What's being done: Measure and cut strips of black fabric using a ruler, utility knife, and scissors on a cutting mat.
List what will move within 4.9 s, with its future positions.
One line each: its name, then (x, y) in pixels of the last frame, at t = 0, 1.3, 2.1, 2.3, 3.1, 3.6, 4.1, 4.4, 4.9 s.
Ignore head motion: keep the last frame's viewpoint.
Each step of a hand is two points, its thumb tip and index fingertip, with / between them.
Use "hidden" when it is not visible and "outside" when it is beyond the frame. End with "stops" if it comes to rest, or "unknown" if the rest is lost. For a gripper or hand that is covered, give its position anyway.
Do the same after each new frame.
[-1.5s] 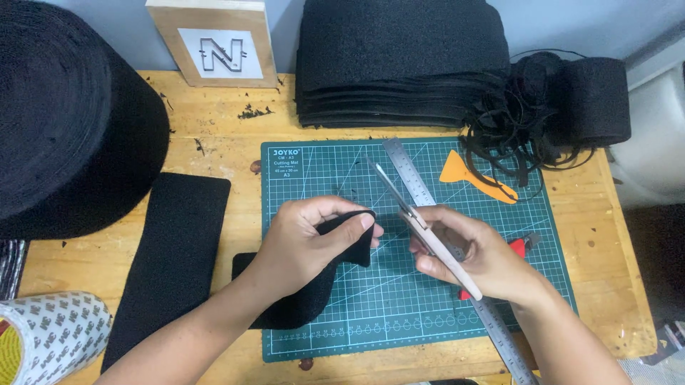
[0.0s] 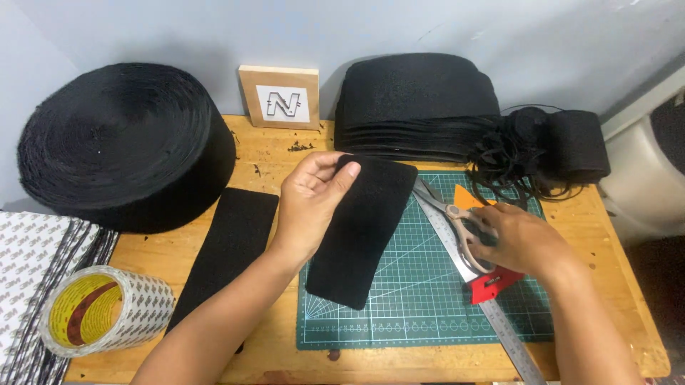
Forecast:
black fabric strip: (361, 230) (372, 240) (376, 255) (376, 255) (380, 257) (378, 259) (379, 260) (385, 261) (384, 259)
scissors with beige handles: (454, 216) (475, 189) (475, 189) (475, 189) (475, 189) (453, 196) (453, 202) (461, 197) (467, 203)
left hand: (353, 172)/(348, 157) (380, 198)/(382, 186) (382, 199)/(379, 192) (383, 200)/(381, 193) (387, 202)/(392, 197) (391, 208)/(395, 202) (389, 204)/(393, 199) (390, 206)/(396, 202) (386, 202)/(385, 202)
right hand: (471, 246)/(476, 214) (398, 198)/(398, 186) (410, 212)/(404, 191) (413, 211)/(405, 195) (464, 204)/(459, 194) (460, 249)/(465, 217) (472, 244)/(467, 219) (481, 242)/(474, 216) (478, 239)/(474, 218)

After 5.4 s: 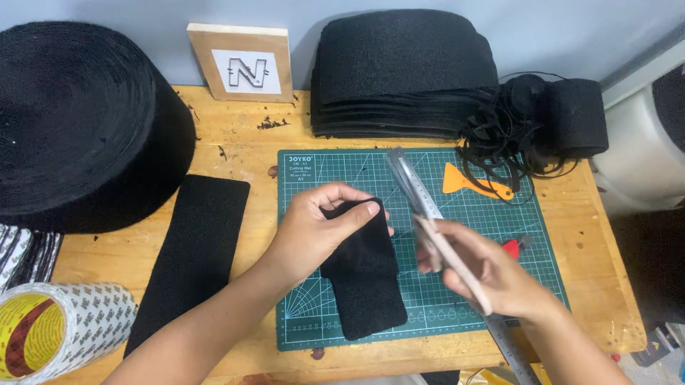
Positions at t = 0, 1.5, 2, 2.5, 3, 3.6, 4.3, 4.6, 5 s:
black fabric strip: (365, 269) (358, 281) stops
scissors with beige handles: (433, 235) (401, 233) stops
left hand: (378, 206)/(377, 210) (370, 206)/(371, 195) stops
right hand: (442, 284)/(422, 236) (406, 269)/(389, 226) (407, 270)/(389, 227) (403, 267)/(388, 225) (406, 267)/(389, 227) (399, 263)/(386, 225) (409, 266)/(390, 227) (406, 266)/(389, 226) (400, 263)/(388, 227)

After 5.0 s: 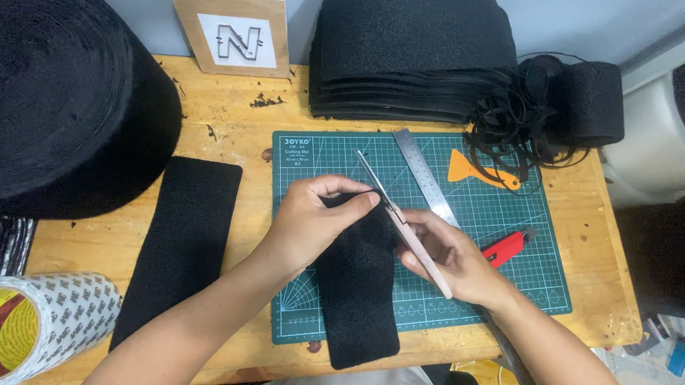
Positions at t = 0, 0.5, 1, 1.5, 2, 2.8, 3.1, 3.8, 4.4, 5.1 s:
black fabric strip: (358, 278) (366, 272) (361, 268) (363, 270) (359, 275) (349, 270) (353, 278) (430, 148) (438, 139) (324, 202)
scissors with beige handles: (404, 227) (423, 230) (440, 217) (440, 219) (431, 217) (452, 190) (456, 200) stops
left hand: (375, 195)/(375, 185) (379, 201)/(382, 189) (383, 207)/(386, 194) (383, 213)/(384, 194) (382, 207)/(386, 193) (373, 190)/(374, 186) (381, 202)/(384, 192) (373, 204)/(378, 192) (362, 175)/(363, 159) outside/(168, 313)
right hand: (403, 257)/(391, 218) (416, 263)/(408, 212) (427, 245)/(436, 188) (438, 253)/(440, 193) (435, 249)/(429, 193) (465, 222)/(470, 177) (393, 255)/(390, 188) (490, 116)/(490, 119) (487, 141)/(492, 134) (354, 209)/(354, 196)

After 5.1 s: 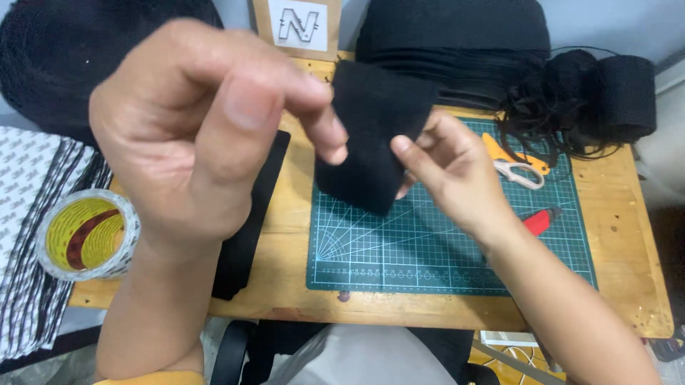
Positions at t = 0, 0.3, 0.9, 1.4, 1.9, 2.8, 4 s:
black fabric strip: (372, 137) (306, 152) (247, 194) (231, 195) (236, 193) (298, 189) (356, 202)
left hand: (263, 124)/(295, 116) (203, 174)/(213, 145) (275, 256)/(229, 212) (244, 259)/(226, 225) (256, 247)/(229, 232) (304, 241)/(289, 205) (354, 247)/(349, 210)
right hand: (398, 143)/(399, 133) (326, 153)/(322, 131) (283, 160)/(292, 159) (274, 157)/(287, 159) (271, 146)/(289, 161) (339, 154)/(345, 153) (499, 263)/(493, 250)

